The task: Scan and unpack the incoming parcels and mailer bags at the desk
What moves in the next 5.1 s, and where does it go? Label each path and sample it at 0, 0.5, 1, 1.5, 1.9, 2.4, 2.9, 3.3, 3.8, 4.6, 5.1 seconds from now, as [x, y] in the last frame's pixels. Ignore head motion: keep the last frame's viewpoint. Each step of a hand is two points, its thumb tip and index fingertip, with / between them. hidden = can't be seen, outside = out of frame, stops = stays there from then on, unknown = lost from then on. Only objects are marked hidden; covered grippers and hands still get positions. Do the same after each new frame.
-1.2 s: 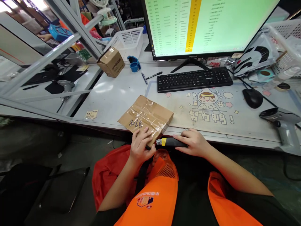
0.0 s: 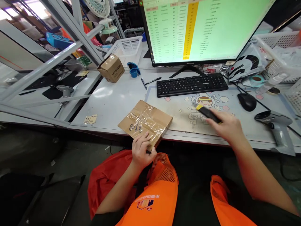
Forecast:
taped cardboard box with handwritten number: [145, 122] [145, 123] [159, 122] [177, 124] [178, 124] [178, 125] [178, 125] [166, 123] [158, 118] [159, 116] [156, 114]
black and yellow utility knife: [208, 114] [178, 139] [198, 128] [184, 130] [175, 127] [186, 126] [243, 117] [222, 119] [224, 124] stops
left hand: [153, 145]/[152, 146] [151, 140]/[154, 141] [173, 146]/[175, 143] [174, 143]/[169, 131] [174, 143]/[170, 131] [172, 144]/[170, 132] [169, 143]/[169, 132] [159, 136]/[159, 125] [165, 138]/[168, 132] [129, 133]/[134, 136] [151, 116]/[151, 105]
right hand: [206, 119]/[209, 109] [179, 143]/[176, 132] [200, 133]/[196, 123] [191, 131]/[186, 125] [182, 126]/[182, 126] [190, 125]/[194, 124] [231, 120]/[238, 121] [222, 123]/[224, 116] [173, 136]/[167, 129] [196, 120]/[199, 110] [169, 122]/[165, 110]

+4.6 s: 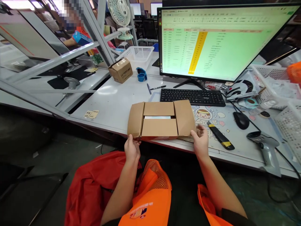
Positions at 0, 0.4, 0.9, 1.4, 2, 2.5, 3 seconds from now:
taped cardboard box with handwritten number: [160, 121] [157, 119] [155, 119] [152, 129] [135, 131] [142, 131] [152, 127]
white and pale blue beauty product box: [158, 117] [158, 117] [158, 117] [149, 131] [133, 135] [144, 135] [151, 96]
left hand: [129, 133]/[133, 137] [153, 119]/[154, 109] [143, 103]/[141, 105] [124, 108]/[132, 111] [89, 131]/[100, 128] [101, 124]/[110, 125] [123, 122]/[123, 119]
right hand: [194, 129]/[198, 121] [169, 128]/[167, 116] [170, 127]/[170, 121] [166, 134]/[167, 127] [157, 136]/[151, 123] [146, 131]/[147, 123] [165, 100]/[167, 78]

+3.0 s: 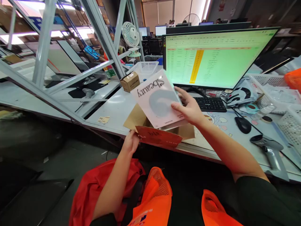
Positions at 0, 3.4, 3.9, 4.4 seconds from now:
white and pale blue beauty product box: [159, 100] [131, 114] [150, 115] [173, 122]
grey handheld barcode scanner: [269, 151] [269, 151] [269, 148] [229, 148]
left hand: [133, 125]/[133, 123] [131, 120]/[114, 118] [145, 116]/[133, 97] [164, 122]/[164, 104]

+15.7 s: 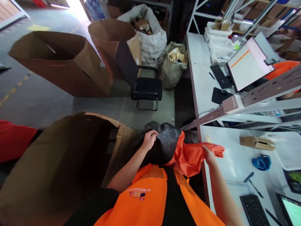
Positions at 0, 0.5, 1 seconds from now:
large red and black fabric bag: [176, 149] [149, 139] [153, 140]
left hand: [158, 132]/[157, 135] [175, 154]/[172, 156] [176, 164]/[179, 161]

